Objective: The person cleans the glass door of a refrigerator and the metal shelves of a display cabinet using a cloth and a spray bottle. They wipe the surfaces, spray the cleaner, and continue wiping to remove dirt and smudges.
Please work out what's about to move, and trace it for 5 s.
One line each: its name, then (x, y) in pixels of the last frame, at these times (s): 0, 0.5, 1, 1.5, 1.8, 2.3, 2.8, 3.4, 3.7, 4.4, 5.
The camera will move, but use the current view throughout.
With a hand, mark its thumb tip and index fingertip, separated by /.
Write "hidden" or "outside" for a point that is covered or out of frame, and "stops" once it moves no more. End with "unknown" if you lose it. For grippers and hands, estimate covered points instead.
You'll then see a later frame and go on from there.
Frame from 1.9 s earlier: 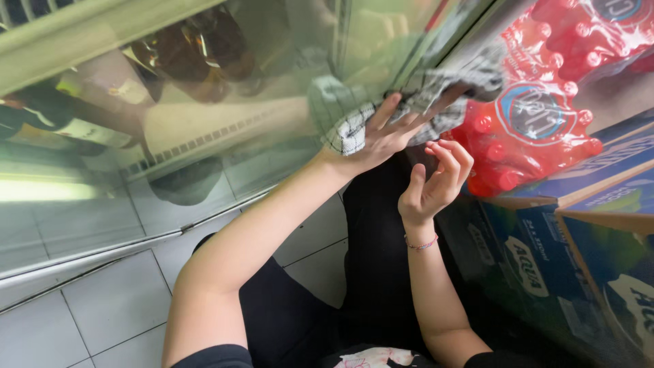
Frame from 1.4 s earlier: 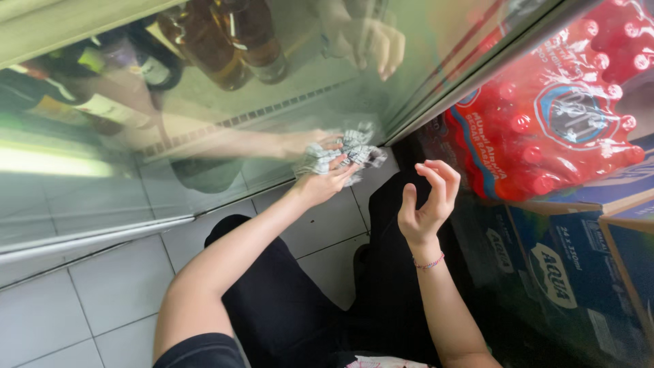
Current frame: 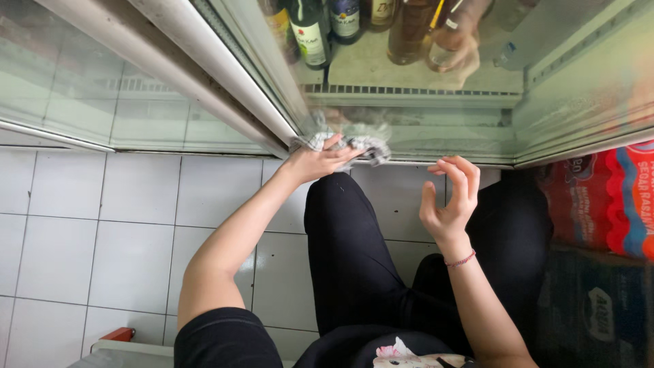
checkered cloth: (349, 146) (289, 91) (348, 155) (409, 153) (407, 153) (452, 155) (464, 191) outside hidden hidden hidden
left hand: (343, 151)/(364, 146) (313, 106)/(304, 96) (344, 165)/(358, 156) (396, 153)/(414, 152) (401, 169)/(419, 162) (441, 176)/(455, 166) (449, 207)/(479, 191) outside unknown
right hand: (432, 180)/(440, 163) (413, 183)/(414, 166) (422, 200)/(423, 184) (462, 193)/(471, 177) (469, 196)/(480, 182) (485, 199)/(499, 188) (526, 205)/(534, 186) outside unknown

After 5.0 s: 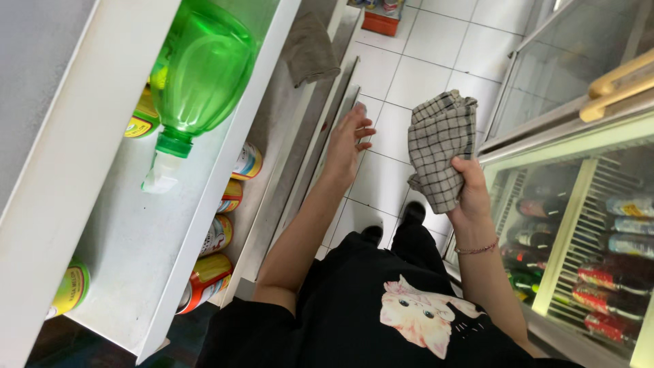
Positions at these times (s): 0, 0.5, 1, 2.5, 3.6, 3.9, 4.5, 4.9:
checkered cloth: (441, 148) (402, 74) (346, 54) outside outside outside outside outside
olive-grey cloth: (310, 49) (337, 46) (376, 81) outside outside outside outside outside
green spray bottle: (202, 80) (202, 80) (202, 80) outside outside outside outside outside
left hand: (361, 109)/(366, 108) (349, 67)/(354, 68) (301, 138)/(288, 137) outside outside outside outside outside
right hand: (457, 158)/(441, 141) (412, 75)/(409, 59) (387, 81)/(364, 66) outside outside outside outside outside

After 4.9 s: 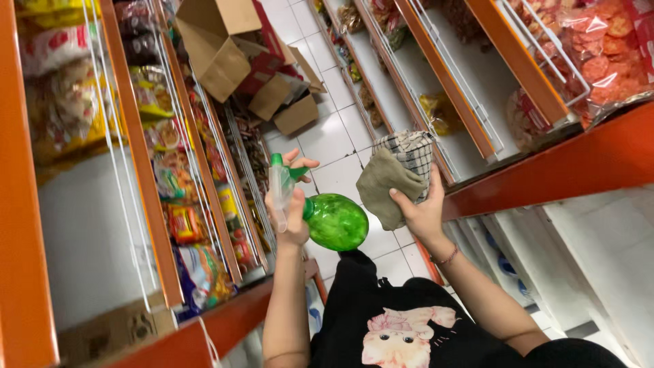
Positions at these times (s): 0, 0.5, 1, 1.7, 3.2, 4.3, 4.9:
checkered cloth: (410, 155) (383, 38) outside outside outside outside outside
olive-grey cloth: (387, 188) (384, 86) outside outside outside outside outside
green spray bottle: (329, 219) (324, 134) (363, 16) outside outside outside (433, 57)
left hand: (299, 188)/(295, 149) (323, 81)/(342, 62) outside outside outside outside (464, 3)/(501, 65)
right hand: (392, 190)/(411, 163) (388, 81)/(403, 65) outside outside outside outside (442, 145)/(468, 148)

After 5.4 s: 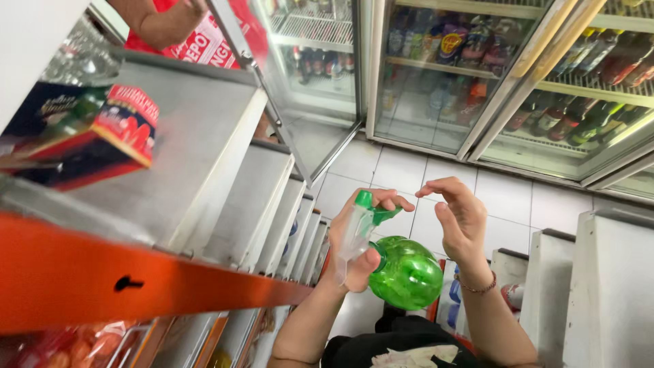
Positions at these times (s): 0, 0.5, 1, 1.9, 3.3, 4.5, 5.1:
green spray bottle: (399, 269) (478, 121) (557, 7) outside outside outside outside
left hand: (375, 256)/(392, 194) (472, 98)/(498, 74) outside outside unknown
right hand: (437, 203)/(429, 187) (515, 151)/(511, 137) (550, 107)/(552, 102) outside outside outside outside

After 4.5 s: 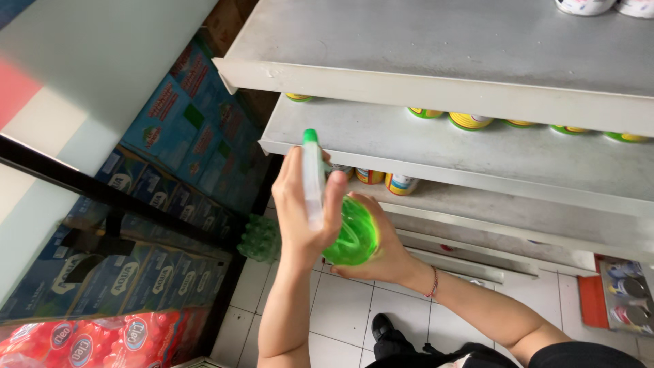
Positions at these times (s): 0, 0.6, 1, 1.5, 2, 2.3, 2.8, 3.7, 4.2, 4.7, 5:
green spray bottle: (345, 227) (554, 279) outside (648, 339) (508, 299) (416, 273) (335, 261) (479, 319) (567, 356) (533, 352) (478, 332)
left hand: (342, 169)/(326, 156) outside/(651, 202) outside outside (559, 254)/(532, 243) (426, 223)/(410, 222) (310, 216)/(310, 212) (531, 285)/(515, 267) (627, 320)/(604, 307) (545, 302)/(533, 303) (470, 285)/(466, 288)
right hand: (336, 271)/(350, 193) (514, 299)/(567, 247) (653, 347)/outside outside (503, 338)/(509, 270) (419, 313)/(418, 246) (344, 297)/(337, 236) (453, 339)/(489, 302) outside/(577, 342) outside/(544, 332) outside/(487, 311)

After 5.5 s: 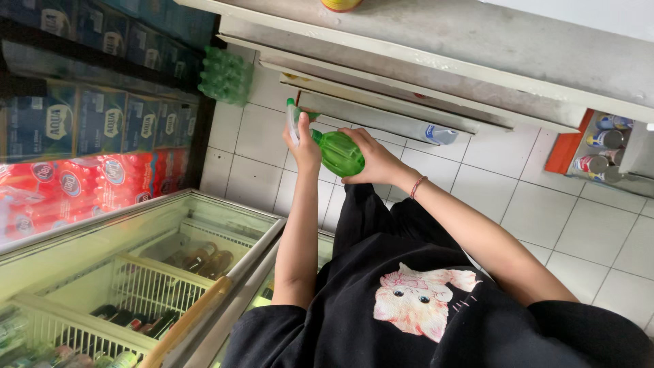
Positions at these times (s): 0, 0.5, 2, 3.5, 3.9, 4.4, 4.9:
green spray bottle: (337, 152) (306, 148) (623, 65) hidden hidden hidden hidden
left hand: (303, 116)/(311, 114) (268, 114)/(266, 101) (613, 188)/(581, 145) outside unknown
right hand: (345, 184)/(340, 130) (318, 180)/(303, 124) outside outside unknown

